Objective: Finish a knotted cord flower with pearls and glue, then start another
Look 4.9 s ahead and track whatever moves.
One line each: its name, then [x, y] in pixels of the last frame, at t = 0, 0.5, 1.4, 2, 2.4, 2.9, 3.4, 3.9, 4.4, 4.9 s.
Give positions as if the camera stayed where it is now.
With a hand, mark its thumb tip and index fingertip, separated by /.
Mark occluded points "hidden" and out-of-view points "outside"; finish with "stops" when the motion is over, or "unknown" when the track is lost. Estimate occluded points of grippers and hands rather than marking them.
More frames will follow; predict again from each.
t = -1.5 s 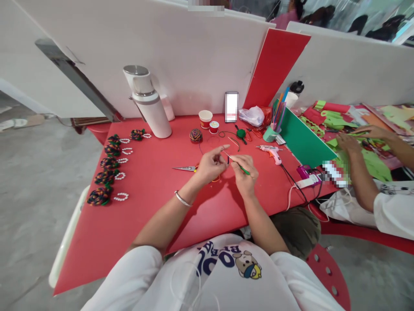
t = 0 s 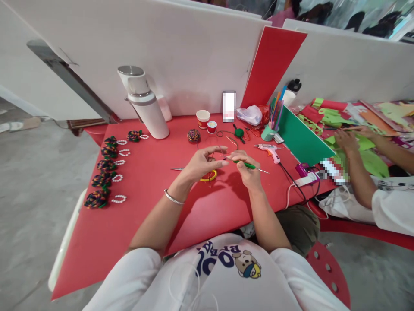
green-handled crochet hook: [248, 165] [237, 177] [242, 173] [258, 165] [243, 171] [254, 167] [243, 170] [244, 172] [238, 178] [254, 170]
right hand: [237, 162]/[232, 161] [225, 167]/[223, 161] [229, 163]/[226, 159] [243, 166]/[238, 166] [229, 162]/[226, 158] [239, 167]/[236, 163] [230, 166]/[226, 162] [230, 167]/[225, 162] [227, 168]/[225, 162] [237, 169]/[234, 166]

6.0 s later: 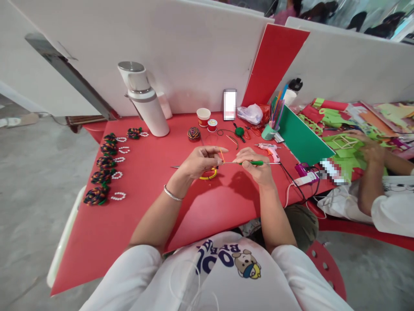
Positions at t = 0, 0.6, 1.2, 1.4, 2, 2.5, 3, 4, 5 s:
green-handled crochet hook: [256, 162] [243, 169] [245, 165] [246, 167] [244, 167] [251, 167] [250, 165] [247, 165] [251, 162]
right hand: [240, 163]/[234, 163] [229, 164]/[225, 158] [235, 163]/[229, 160] [232, 162]/[226, 159] [231, 162]/[225, 158] [237, 167]/[232, 163] [239, 163]/[232, 161] [239, 164]/[230, 161] [244, 162]/[234, 162]

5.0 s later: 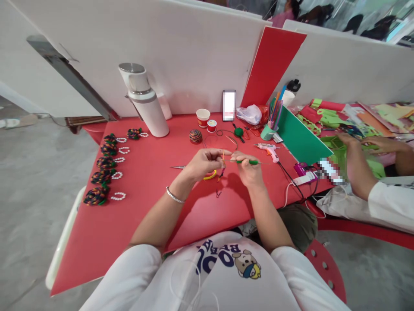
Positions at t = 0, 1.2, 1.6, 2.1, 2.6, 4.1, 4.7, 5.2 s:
green-handled crochet hook: [250, 162] [245, 162] [248, 164] [244, 169] [247, 167] [243, 164] [257, 161] [242, 171]
left hand: [225, 167]/[231, 155] [223, 167]/[228, 157] [229, 164]/[228, 148] [228, 156]/[225, 146] [223, 160]/[224, 149] [227, 161]/[227, 145] [223, 162]/[226, 150] [229, 161]/[227, 142]
right hand: [244, 162]/[234, 161] [238, 162]/[230, 158] [236, 160]/[229, 157] [230, 163]/[225, 158] [232, 166]/[227, 161] [231, 158]/[225, 155] [241, 161]/[237, 158] [228, 159]/[226, 156]

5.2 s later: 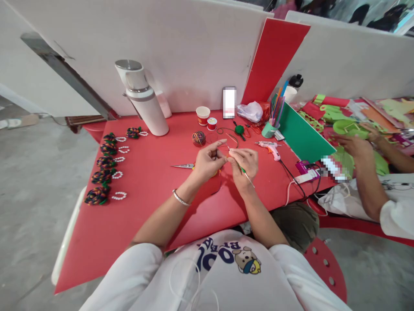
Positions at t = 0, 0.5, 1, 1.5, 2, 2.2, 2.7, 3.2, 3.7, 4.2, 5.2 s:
green-handled crochet hook: [243, 170] [262, 156] [257, 157] [256, 158] [257, 157] [245, 163] [238, 170] [237, 187] [246, 178] [250, 170] [250, 167]
multicolored crocheted cord piece: [223, 168] [218, 169] [219, 171] [219, 171] [216, 172] [218, 170] [213, 171] [219, 181] [214, 179] [212, 179] [211, 178]
left hand: [230, 160]/[228, 141] [225, 165]/[229, 152] [225, 169]/[233, 153] [224, 171]/[234, 151] [221, 170]/[231, 156] [226, 168]/[231, 149] [217, 163]/[213, 148] [223, 173]/[216, 154] [220, 173]/[217, 155] [220, 174]/[219, 156] [216, 172]/[218, 158]
right hand: [229, 158]/[226, 154] [245, 157]/[241, 157] [246, 156]/[238, 157] [244, 158]/[238, 158] [250, 157]/[239, 160] [233, 161]/[227, 158] [223, 169]/[217, 165] [224, 176]/[219, 172] [229, 174]/[224, 173] [233, 171]/[227, 171] [234, 169]/[229, 169]

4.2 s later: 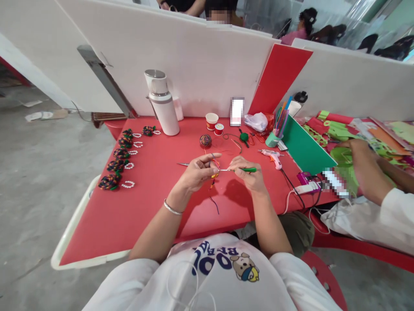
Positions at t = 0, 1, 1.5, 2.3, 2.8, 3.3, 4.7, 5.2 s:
green-handled crochet hook: [248, 170] [249, 168] [240, 173] [242, 176] [248, 169] [236, 181] [243, 172] [252, 165]
right hand: [233, 170]/[227, 170] [234, 168]/[230, 168] [225, 166]/[221, 165] [226, 171]/[223, 168] [235, 168]/[229, 170] [224, 170]/[221, 166] [229, 167]/[224, 165] [238, 165]/[233, 167]

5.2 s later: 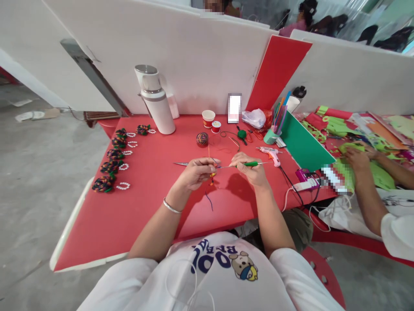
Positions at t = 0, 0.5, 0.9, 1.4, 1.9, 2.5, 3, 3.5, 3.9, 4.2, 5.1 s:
green-handled crochet hook: [250, 164] [238, 170] [235, 177] [239, 173] [238, 169] [241, 171] [248, 164] [246, 165] [242, 170] [236, 179] [235, 178]
left hand: [218, 171]/[220, 164] [222, 169]/[220, 157] [221, 165]/[218, 157] [218, 168]/[218, 158] [221, 170]/[222, 158] [220, 167]/[219, 154] [218, 170]/[220, 161] [219, 172]/[221, 160] [221, 172]/[222, 157] [224, 172]/[219, 149] [223, 169]/[212, 146]
right hand: [235, 165]/[230, 166] [225, 165]/[220, 163] [221, 168]/[217, 166] [224, 171]/[219, 168] [228, 167]/[221, 166] [225, 168]/[220, 165] [235, 165]/[228, 166] [234, 164]/[228, 166] [229, 167]/[223, 168] [222, 172]/[218, 170] [223, 173]/[218, 169]

